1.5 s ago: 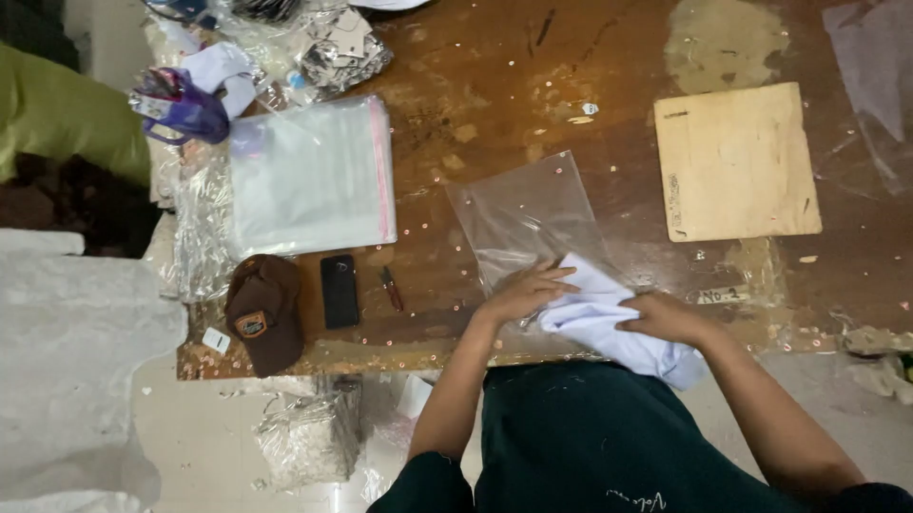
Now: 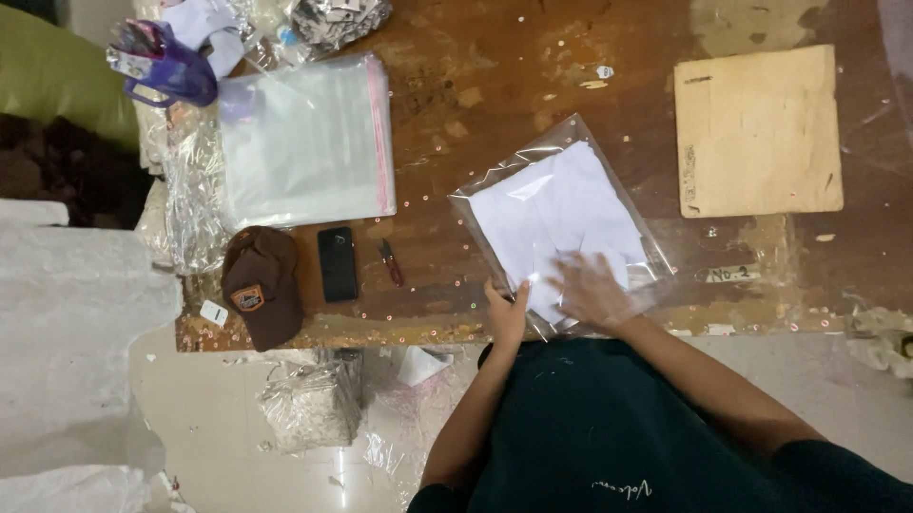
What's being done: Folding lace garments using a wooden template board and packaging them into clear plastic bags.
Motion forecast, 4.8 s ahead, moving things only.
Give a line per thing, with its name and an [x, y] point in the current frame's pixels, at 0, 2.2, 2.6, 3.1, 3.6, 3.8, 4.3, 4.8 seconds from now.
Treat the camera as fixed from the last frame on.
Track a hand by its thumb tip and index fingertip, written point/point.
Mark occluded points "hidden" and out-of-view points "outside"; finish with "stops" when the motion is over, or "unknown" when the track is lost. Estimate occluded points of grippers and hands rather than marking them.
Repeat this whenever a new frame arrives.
folded white garment: [556, 228] [550, 168] [550, 168] [550, 205] [548, 206] [550, 209] [595, 114] hidden
clear plastic bag: [561, 228] [550, 186] [554, 183] [551, 208] [548, 208] [550, 211] [596, 116] hidden
left hand: [528, 282]/[488, 278] [475, 263]/[474, 255] [492, 286]/[493, 281] [489, 263]/[483, 258] [519, 290]/[521, 258] [551, 306]/[560, 283] [578, 302]/[589, 290] [569, 311]/[579, 281]

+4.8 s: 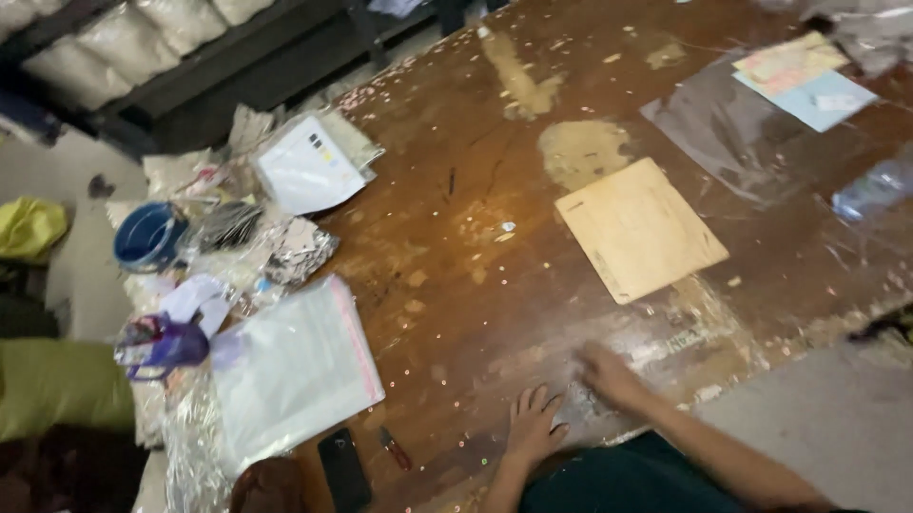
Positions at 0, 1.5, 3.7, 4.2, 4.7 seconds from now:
cream lace garment: hidden outside outside [497, 217] [557, 198]
left hand: [567, 424]/[563, 392] outside outside [91, 226]/[52, 206] [354, 376]/[356, 364]
right hand: [575, 368]/[575, 362] outside unknown

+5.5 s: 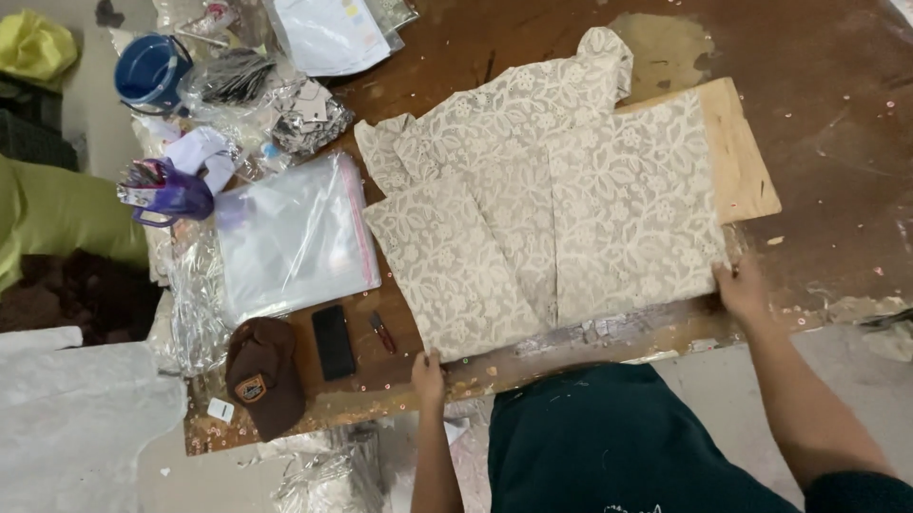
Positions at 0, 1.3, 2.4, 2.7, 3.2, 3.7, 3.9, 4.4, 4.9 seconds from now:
wooden template board: [733, 154] [733, 154] [747, 42] [552, 175] [490, 125] stops
left hand: [430, 348]/[437, 362] [593, 311]/[595, 280] [563, 294]/[561, 276] [500, 238]/[498, 234] [466, 199]/[456, 196] [440, 296]/[424, 292] [430, 332]/[408, 336] [496, 318]/[485, 293] [467, 304]/[466, 298]
right hand: [719, 260]/[724, 260] [583, 133]/[580, 120] [808, 79]/[848, 57] [610, 183]/[622, 177] [516, 198]/[513, 171] [510, 213]/[509, 184] [446, 243]/[442, 219] [434, 255]/[435, 241] [420, 228]/[423, 215]

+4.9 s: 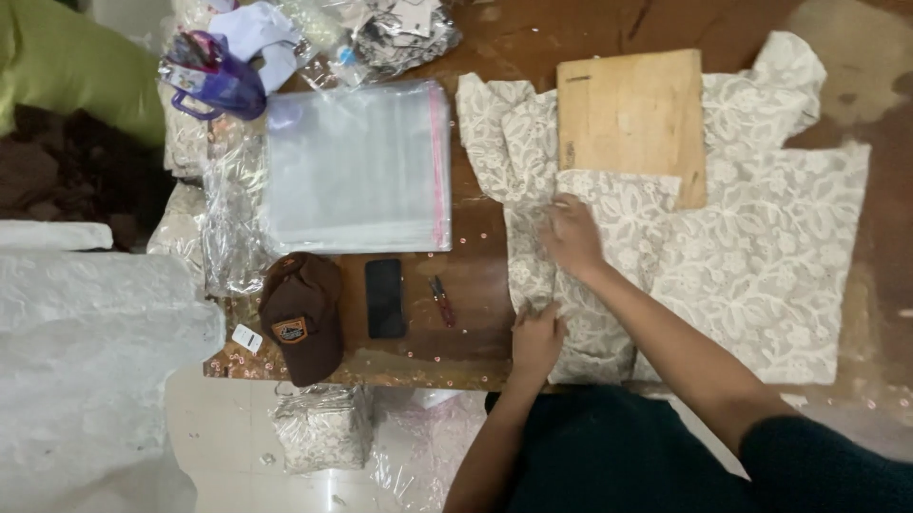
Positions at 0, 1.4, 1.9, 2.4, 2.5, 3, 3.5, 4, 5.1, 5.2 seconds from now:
cream lace garment: [668, 232] [715, 244] [718, 255] [696, 260] [699, 257] [700, 253] [701, 264] [700, 263] [681, 263] [668, 261]
left hand: [562, 320]/[561, 312] [600, 402]/[590, 367] [597, 398]/[602, 371] [611, 401]/[622, 365] [614, 392]/[631, 358] [623, 387]/[642, 355] [615, 394]/[639, 363] [644, 408]/[639, 367] [638, 363]/[641, 336] [626, 333]/[627, 314]
right hand: [537, 225]/[540, 208] [619, 376]/[611, 356] [630, 380]/[619, 367] [676, 321]/[677, 304] [701, 272]/[708, 249] [740, 217]/[734, 222] outside [769, 312]/[758, 298] [793, 264]/[825, 236] [735, 269]/[761, 221]

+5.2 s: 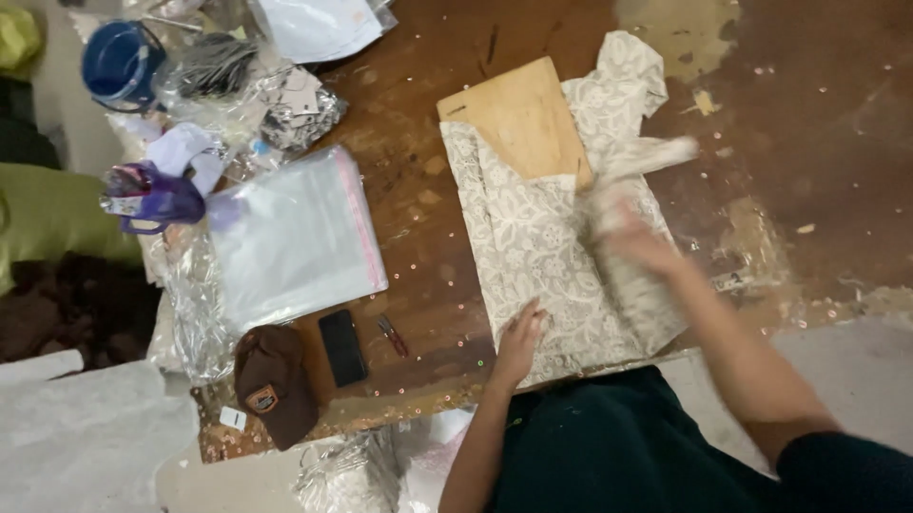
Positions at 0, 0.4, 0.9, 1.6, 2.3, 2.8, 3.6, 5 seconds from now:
cream lace garment: [568, 242] [567, 219] [552, 223] [537, 233] [524, 239] [512, 235] [518, 237] [524, 227]
left hand: [531, 319]/[537, 300] [550, 294]/[526, 279] [627, 329]/[617, 330] [561, 350]/[563, 339] [417, 282]/[400, 297] [347, 237]/[353, 246] [363, 235]/[340, 241] [602, 184]/[591, 158]
right hand: [588, 237]/[604, 189] [559, 240]/[549, 216] [604, 112]/[607, 106] [570, 96]/[600, 85] [564, 197]/[562, 178] [551, 183]/[554, 170] [551, 199]/[556, 180] [533, 228]/[533, 205]

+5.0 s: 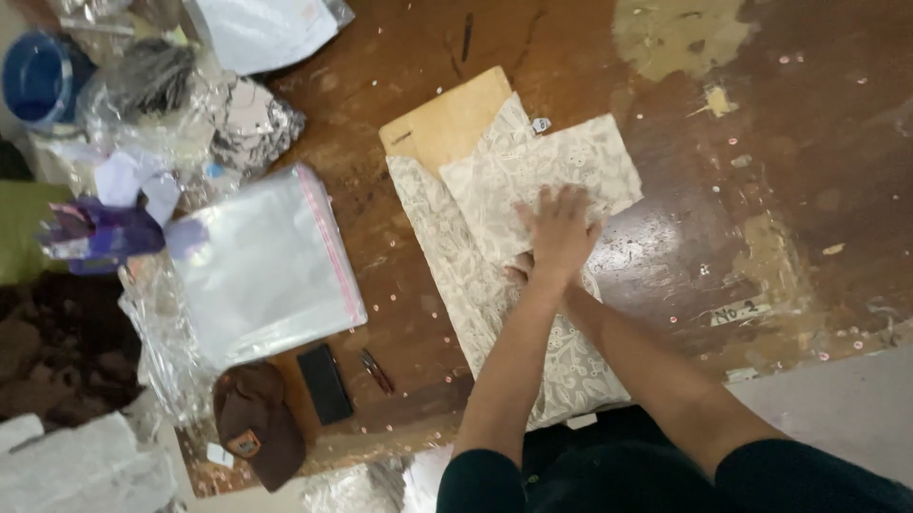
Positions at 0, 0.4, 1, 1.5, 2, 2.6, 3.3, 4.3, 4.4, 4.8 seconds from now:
cream lace garment: [514, 256] [519, 252] [521, 265] [499, 221] [506, 282] [529, 350] [502, 318] [506, 320] [508, 318] [509, 306]
wooden template board: [449, 123] [449, 123] [449, 123] [449, 123] [450, 206] [485, 263] [549, 404] [554, 398] [557, 395] [552, 388]
left hand: [600, 219]/[587, 186] [588, 223]/[588, 191] [468, 377]/[467, 352] [425, 288]/[432, 284] [444, 336]/[436, 327] [461, 358]/[440, 333] [456, 388]/[438, 368] [455, 387]/[444, 370] [462, 377]/[453, 367] [440, 334]/[432, 327]
right hand: [524, 256]/[523, 228] [532, 262]/[520, 235] [610, 310]/[594, 284] [554, 213]/[559, 213] [558, 280]/[573, 273] [568, 325]/[588, 301] [566, 318]/[545, 293] [553, 312]/[554, 287] [558, 313]/[561, 289] [535, 254]/[552, 232]

